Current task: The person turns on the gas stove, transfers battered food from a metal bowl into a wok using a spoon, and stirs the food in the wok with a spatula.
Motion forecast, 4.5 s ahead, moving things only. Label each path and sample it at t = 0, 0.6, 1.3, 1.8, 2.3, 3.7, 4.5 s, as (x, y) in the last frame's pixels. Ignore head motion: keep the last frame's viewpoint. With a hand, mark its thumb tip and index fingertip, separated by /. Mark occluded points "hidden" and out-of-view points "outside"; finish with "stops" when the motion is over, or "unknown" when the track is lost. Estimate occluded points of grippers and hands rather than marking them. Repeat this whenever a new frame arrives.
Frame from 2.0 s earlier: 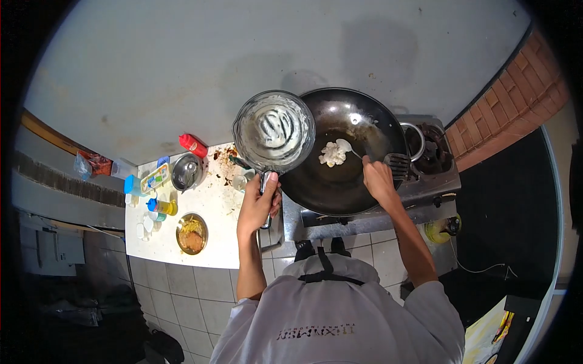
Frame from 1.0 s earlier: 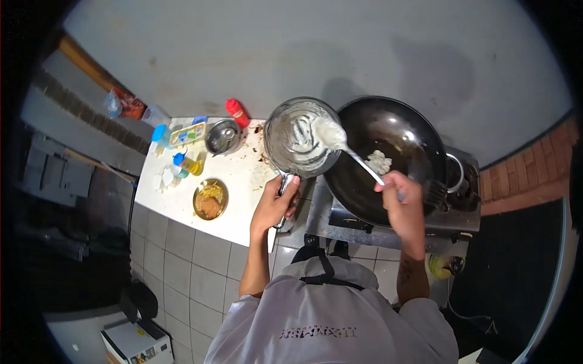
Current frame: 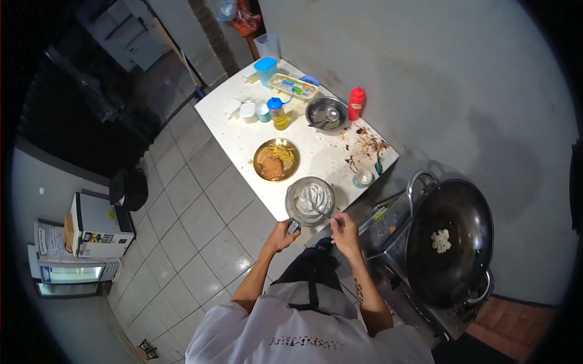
metal saucepan with batter: (311, 201) (244, 176) (202, 114) (222, 88) (238, 85) (233, 82) (233, 82)
metal spoon: (322, 212) (231, 182) (194, 112) (213, 90) (231, 83) hidden hidden
left hand: (299, 230)/(295, 228) (222, 200)/(219, 197) (181, 128)/(181, 125) (201, 96)/(203, 94) (215, 88)/(217, 85) (386, 209)/(391, 207) (411, 174)/(407, 169)
right hand: (331, 220)/(335, 218) (244, 191)/(248, 194) (196, 114)/(198, 115) (209, 88)/(210, 95) (208, 99)/(213, 102) (341, 344)/(348, 340) (445, 313)/(457, 309)

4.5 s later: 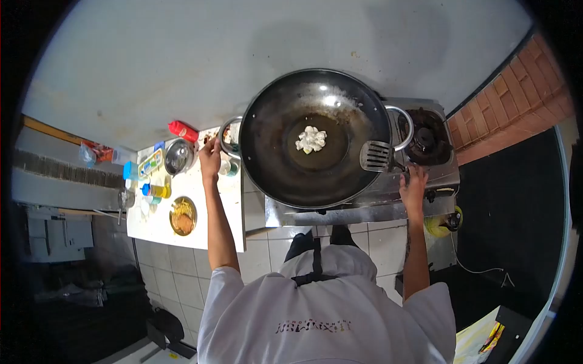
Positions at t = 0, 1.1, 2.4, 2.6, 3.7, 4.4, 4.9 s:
slotted metal spatula: (375, 157) (375, 157) (375, 157) (375, 157) (336, 149) (342, 145) (350, 130)
left hand: (217, 139)/(219, 137) (281, 284)/(285, 278) (224, 238)/(228, 228) (217, 201)/(221, 192) (222, 139)/(222, 134) stops
right hand: (402, 180)/(409, 164) (317, 211)/(319, 209) (404, 174)/(409, 162) (410, 174)/(415, 166) (368, 136)/(371, 139) (361, 123)/(364, 130) (367, 106)/(373, 111)

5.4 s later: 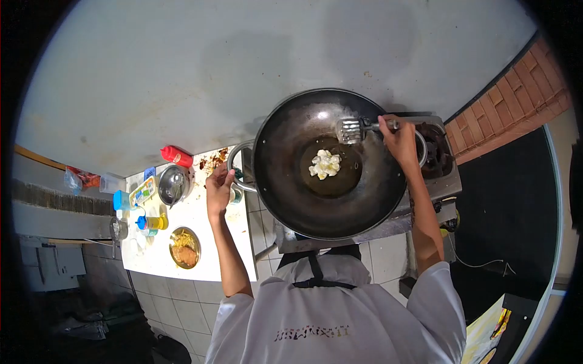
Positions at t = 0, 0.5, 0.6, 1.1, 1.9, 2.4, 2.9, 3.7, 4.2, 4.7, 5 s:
slotted metal spatula: (350, 131) (345, 128) (336, 136) (321, 132) (304, 140) (317, 134) (323, 135) (343, 141) (365, 143) (352, 160) (363, 165)
right hand: (379, 120)/(383, 122) (373, 119)/(375, 122) (370, 119)/(373, 122) (361, 121)/(361, 120) (348, 131)/(345, 127) (350, 119)/(349, 122) (350, 110)/(352, 119) (372, 113)/(376, 117) (395, 118)/(397, 130) (396, 141)/(396, 153) (396, 149)/(397, 157)

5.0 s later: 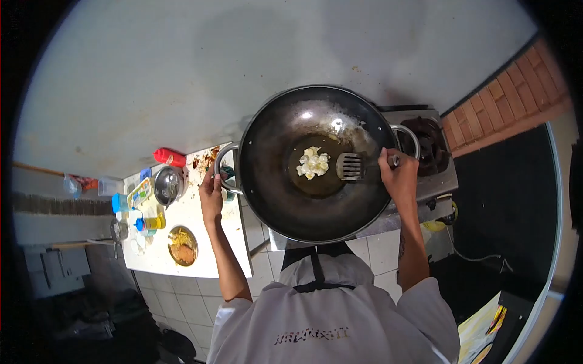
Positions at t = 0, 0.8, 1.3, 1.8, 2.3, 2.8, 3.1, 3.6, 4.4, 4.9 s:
slotted metal spatula: (351, 167) (364, 162) (364, 166) (350, 178) (344, 173) (344, 169) (345, 167) (346, 166) (345, 178) (341, 178)
right hand: (383, 153)/(385, 160) (385, 142)/(389, 152) (396, 149)/(398, 150) (385, 159)/(385, 165) (384, 160)/(384, 162) (382, 152)/(382, 158) (381, 150)/(380, 157) (384, 145)/(382, 155) (375, 161)/(378, 165) (374, 160)/(376, 165)

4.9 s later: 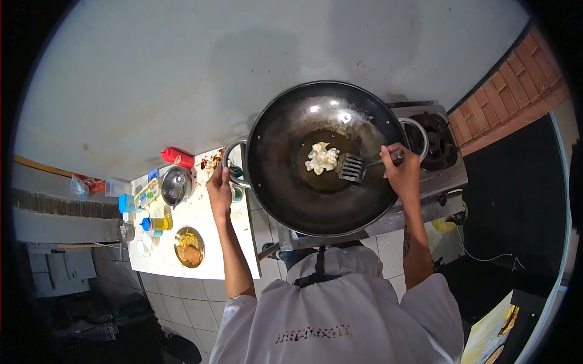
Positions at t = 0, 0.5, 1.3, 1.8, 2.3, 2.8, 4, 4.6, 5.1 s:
slotted metal spatula: (351, 168) (354, 165) (354, 162) (357, 163) (357, 161) (360, 156) (351, 190) (346, 210) (349, 209)
left hand: (226, 168)/(224, 161) (227, 168)/(224, 162) (228, 168)/(224, 162) (226, 168)/(223, 161) (226, 168)/(223, 161) (226, 168)/(223, 162) (253, 254)/(259, 236) outside outside
right hand: (383, 149)/(386, 155) (384, 145)/(387, 151) (383, 142)/(387, 148) (386, 141)/(388, 146) (389, 136)/(388, 144) (391, 136)/(390, 143) (391, 184)/(389, 180) (393, 205)/(389, 199) (402, 207)/(398, 201)

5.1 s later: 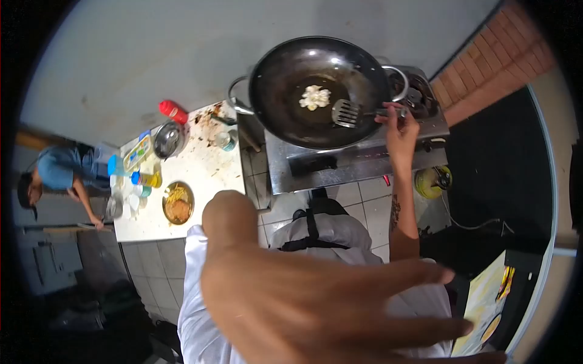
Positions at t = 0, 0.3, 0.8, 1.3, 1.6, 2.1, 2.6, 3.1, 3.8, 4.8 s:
slotted metal spatula: (345, 113) (349, 109) (357, 103) (356, 97) (351, 94) (339, 85) (345, 87) (343, 82) (344, 99) (344, 100)
left hand: (398, 340)/(427, 313) (400, 321)/(428, 287) (288, 114)/(287, 113) (236, 96)/(235, 94) (229, 93)/(224, 90) (227, 94)/(225, 95) (228, 93)/(226, 94) (228, 93)/(225, 94) (371, 107)/(376, 98) (235, 93)/(232, 86)
right hand: (392, 107)/(387, 106) (392, 102)/(388, 101) (398, 98)/(393, 97) (385, 83)/(382, 84) (376, 75)/(376, 78) (372, 70)/(371, 73) (371, 65)/(371, 70) (379, 68)/(378, 73) (370, 75)/(370, 78) (375, 78)/(375, 82)

